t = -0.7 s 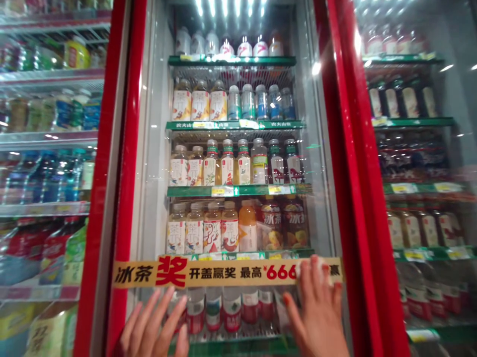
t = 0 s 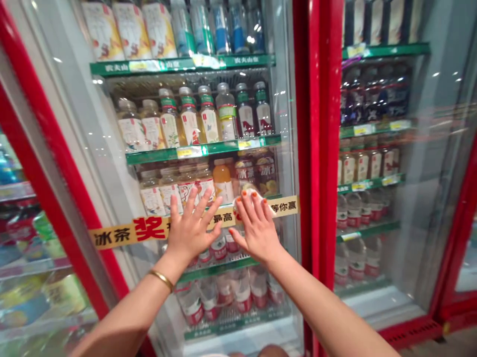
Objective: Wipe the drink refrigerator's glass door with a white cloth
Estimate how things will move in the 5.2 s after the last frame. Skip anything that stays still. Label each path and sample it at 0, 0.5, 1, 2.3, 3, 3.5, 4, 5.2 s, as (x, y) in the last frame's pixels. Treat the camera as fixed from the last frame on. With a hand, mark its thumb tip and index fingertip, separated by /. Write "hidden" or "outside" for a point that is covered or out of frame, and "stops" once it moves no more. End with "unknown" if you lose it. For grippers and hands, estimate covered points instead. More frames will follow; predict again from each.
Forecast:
white cloth: (248, 201) (220, 196) (134, 214) (185, 252) (152, 275) hidden hidden (175, 276)
left hand: (221, 220)/(223, 198) (218, 234)/(212, 204) (141, 232)/(139, 217) (200, 260)/(180, 237) (185, 273)/(155, 259) unknown
right hand: (235, 227)/(241, 199) (213, 223)/(216, 189) (245, 197)/(234, 170) (248, 214)/(246, 192) (260, 246)/(259, 229) stops

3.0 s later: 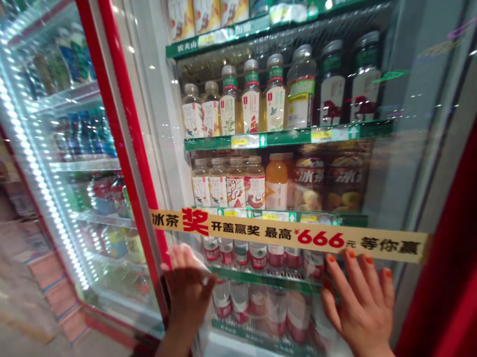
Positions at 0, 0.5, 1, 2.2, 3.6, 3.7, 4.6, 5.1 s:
white cloth: (192, 260) hidden hidden (211, 269) (211, 255) (204, 230) (218, 227) (257, 230)

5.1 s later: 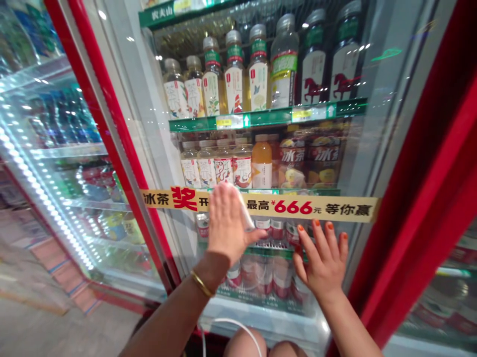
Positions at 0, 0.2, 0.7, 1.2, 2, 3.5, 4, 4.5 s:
white cloth: (237, 206) (250, 234) (254, 227) (263, 200) (286, 251) hidden hidden (351, 356)
left hand: (259, 241)/(225, 195) (269, 262)/(257, 211) (274, 254)/(261, 209) (286, 239)/(281, 191) (289, 261)/(302, 233) (198, 246)/(193, 223) (214, 234)/(204, 218) (213, 236)/(201, 222)
right hand: (295, 246)/(301, 230) (295, 248)/(302, 230) (292, 243)/(302, 224) (313, 261)/(337, 249) (308, 260)/(327, 245) unknown

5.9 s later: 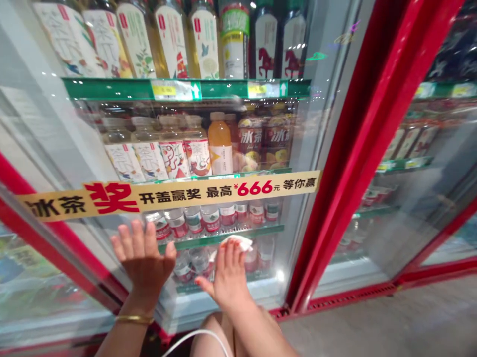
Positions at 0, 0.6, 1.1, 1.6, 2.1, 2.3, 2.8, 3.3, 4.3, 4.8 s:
white cloth: (234, 247) (250, 256) (282, 258) (296, 241) (295, 220) (257, 237) (225, 233) (164, 215) (299, 171) (305, 191)
left hand: (172, 241)/(150, 226) (173, 243)/(150, 226) (173, 242)/(148, 222) (172, 243)/(150, 228) (172, 241)/(151, 226) (173, 240)/(154, 225) (170, 243)/(148, 230) (152, 257)/(119, 246) (158, 253)/(124, 248) unknown
right hand: (201, 275)/(226, 239) (223, 284)/(241, 253) (249, 268)/(275, 253) (264, 250)/(296, 240) (265, 233)/(292, 215) (235, 260)/(247, 236) (213, 270)/(208, 237) (164, 262)/(141, 229) (248, 201)/(278, 174) (261, 220)/(296, 196)

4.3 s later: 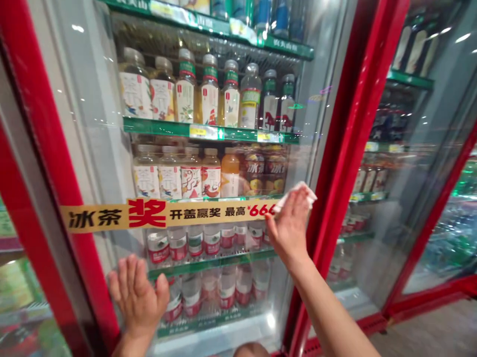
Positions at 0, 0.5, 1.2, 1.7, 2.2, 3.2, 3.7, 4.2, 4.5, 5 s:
white cloth: (297, 197) (301, 214) (294, 253) (297, 239) (292, 215) (258, 203) (233, 226) (227, 217) (280, 161) (259, 169)
right hand: (256, 221)/(282, 199) (265, 239)/(294, 218) (270, 260)/(295, 242) (263, 257)/(289, 236) (260, 237)/(287, 214) (229, 239)/(245, 204) (214, 258)/(221, 223) (215, 255)/(218, 213) (232, 200)/(258, 161) (239, 215)/(249, 174)

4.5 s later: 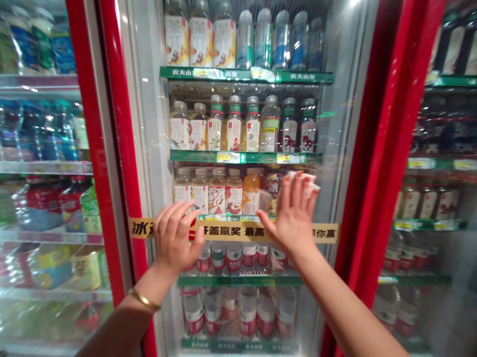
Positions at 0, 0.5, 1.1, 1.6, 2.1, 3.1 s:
white cloth: (300, 185) (279, 192) (247, 217) (212, 216) (180, 164) (318, 100)
left hand: (202, 225)/(203, 205) (217, 203)/(219, 177) (206, 205)/(208, 178) (190, 203)/(184, 178) (185, 216)/(161, 188) (191, 210)/(186, 187)
right hand: (252, 220)/(278, 186) (260, 236)/(269, 197) (248, 252)/(233, 216) (220, 252)/(201, 215) (182, 208)/(167, 178) (271, 134)/(297, 90)

